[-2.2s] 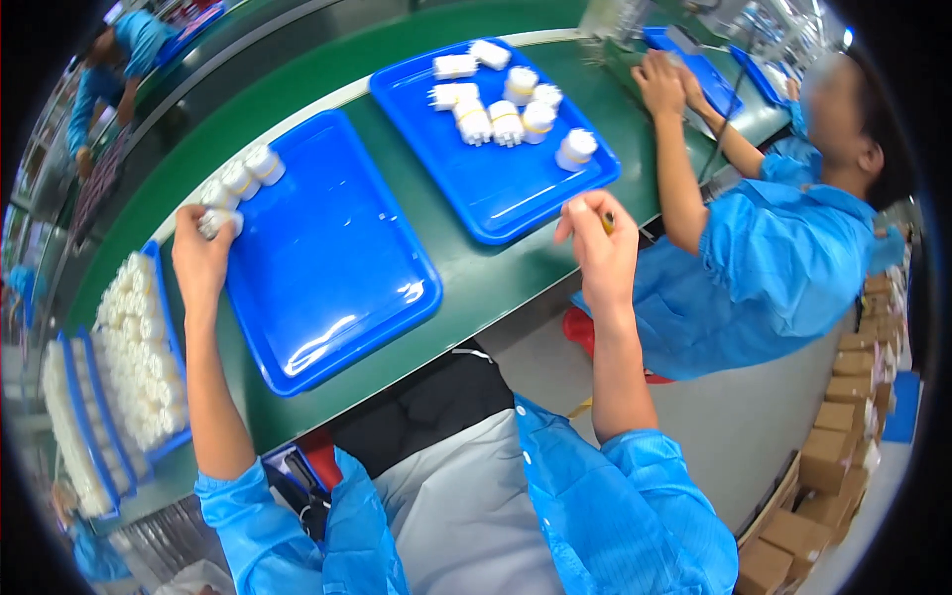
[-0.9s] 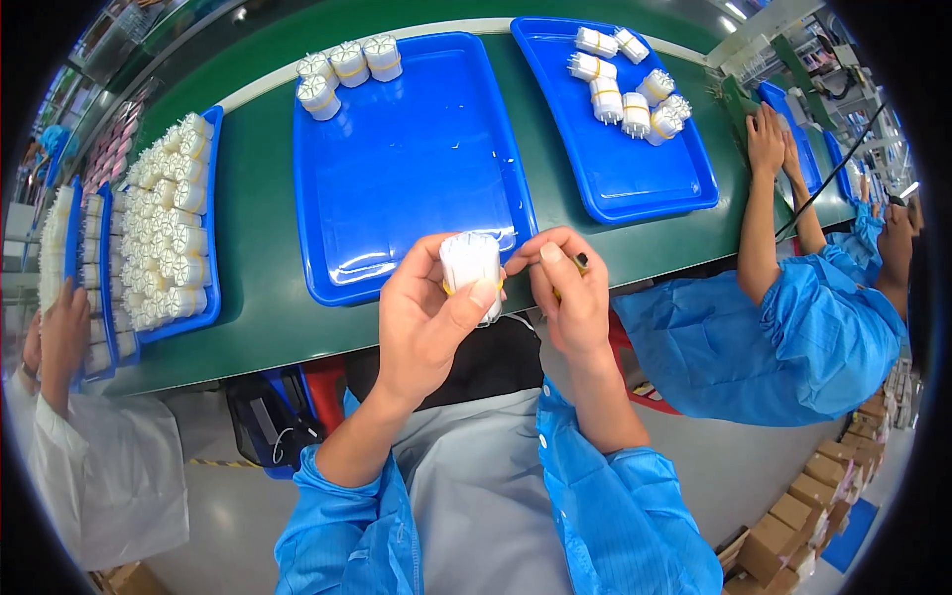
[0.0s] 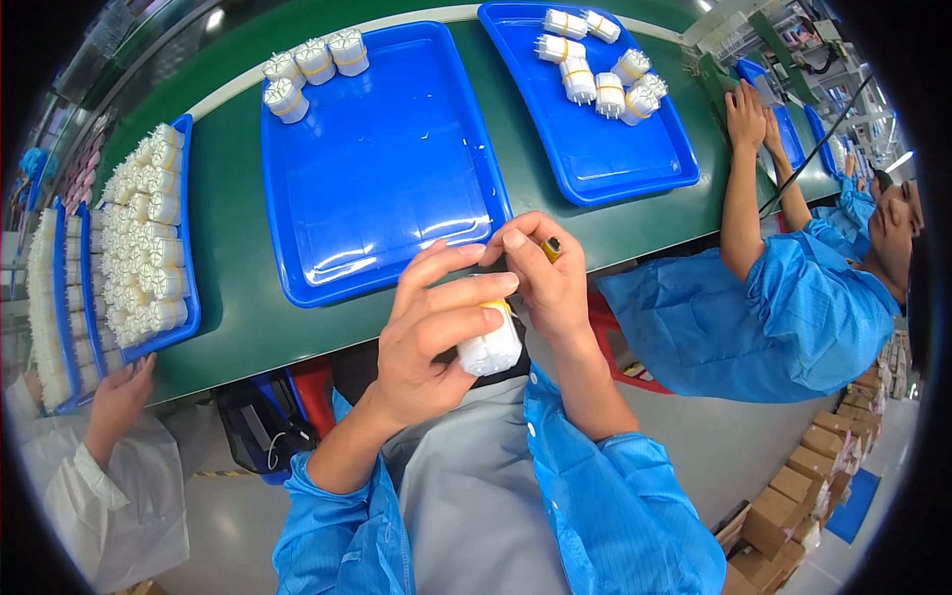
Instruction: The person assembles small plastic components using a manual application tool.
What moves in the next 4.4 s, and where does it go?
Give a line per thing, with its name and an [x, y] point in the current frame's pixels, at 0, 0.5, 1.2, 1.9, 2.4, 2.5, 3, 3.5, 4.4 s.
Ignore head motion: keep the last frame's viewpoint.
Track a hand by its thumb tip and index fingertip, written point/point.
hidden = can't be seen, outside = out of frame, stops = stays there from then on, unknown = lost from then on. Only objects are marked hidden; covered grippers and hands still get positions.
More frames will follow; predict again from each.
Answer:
banded bundle of white plastic parts: [486, 336] [476, 286] [486, 265] [443, 165] [406, 44] [410, 43] stops
banded bundle of white plastic parts: [638, 104] [638, 104] [638, 104] [638, 104] [638, 104] [638, 104] [650, 124] [495, 205] [521, 277]
yellow pen-shaped hand tool: [547, 254] [548, 242] [549, 232] [550, 224] [641, 190] [675, 154] [690, 154] [565, 240] [566, 226]
left hand: [500, 332]/[500, 312] [504, 324]/[479, 261] [497, 281]/[498, 247] [458, 181]/[434, 143] [408, 44]/[406, 22] [411, 42]/[410, 19] [485, 125]/[479, 63] [502, 212]/[503, 180] [506, 274]/[521, 248]

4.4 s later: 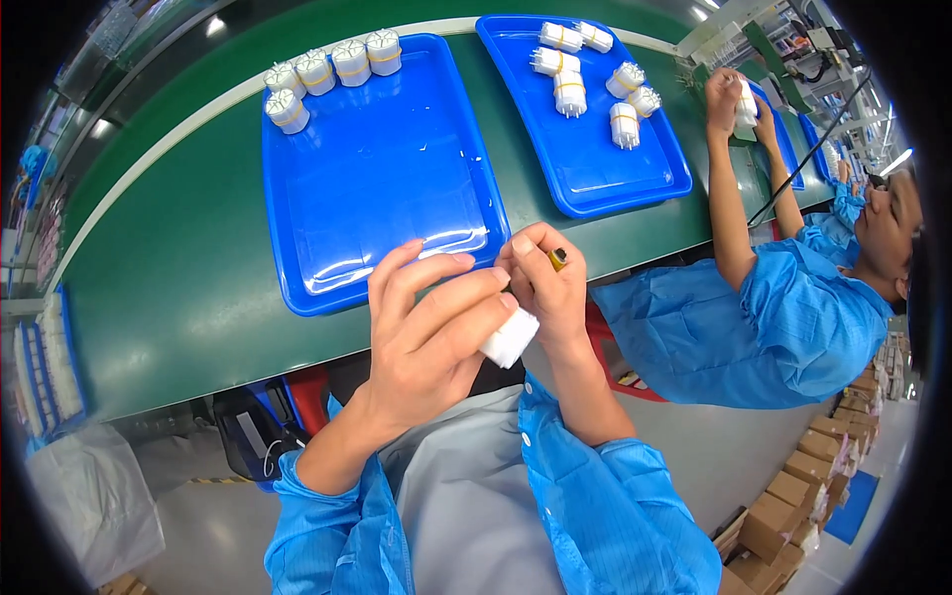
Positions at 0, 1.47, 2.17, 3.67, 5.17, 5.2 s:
banded bundle of white plastic parts: [504, 333] [476, 333] [398, 69] [416, 45] stops
banded bundle of white plastic parts: [625, 125] [625, 125] [625, 125] [471, 258] [471, 314] [469, 314]
left hand: [489, 323]/[504, 301] [491, 368]/[499, 313] [405, 80]/[388, 47] [495, 279]/[482, 233] [476, 352]/[470, 277] [474, 346]/[470, 273]

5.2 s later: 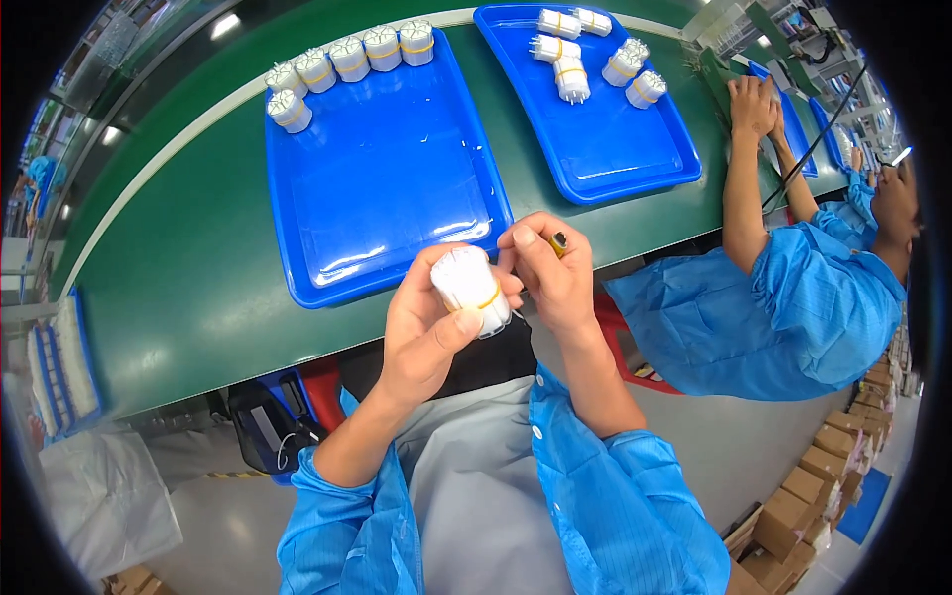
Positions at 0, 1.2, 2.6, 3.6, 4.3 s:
banded bundle of white plastic parts: [472, 292] [480, 350] [465, 261] [319, 98] [360, 58]
banded bundle of white plastic parts: [571, 79] [571, 79] [571, 79] [571, 79] [562, 56]
yellow pen-shaped hand tool: [552, 250] [522, 315] [550, 219] hidden hidden
left hand: [473, 318]/[471, 249] [512, 377]/[509, 334] [463, 254]/[489, 232] [326, 104]/[308, 90] [369, 94]/[342, 52]
right hand: [520, 228]/[503, 244] [643, 206]/[607, 286] [589, 162]/[573, 202] [586, 112]/[592, 140] [561, 72]/[579, 76]

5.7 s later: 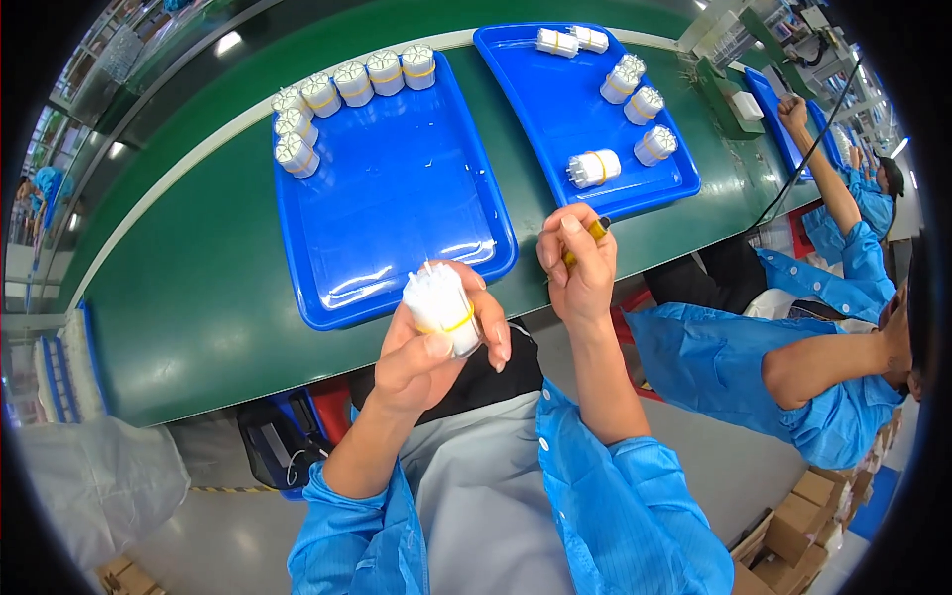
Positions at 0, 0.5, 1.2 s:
banded bundle of white plastic parts: [442, 309] [440, 291] [467, 330]
left hand: [445, 340]/[478, 274] [473, 320]/[453, 259] [463, 314]/[478, 295]

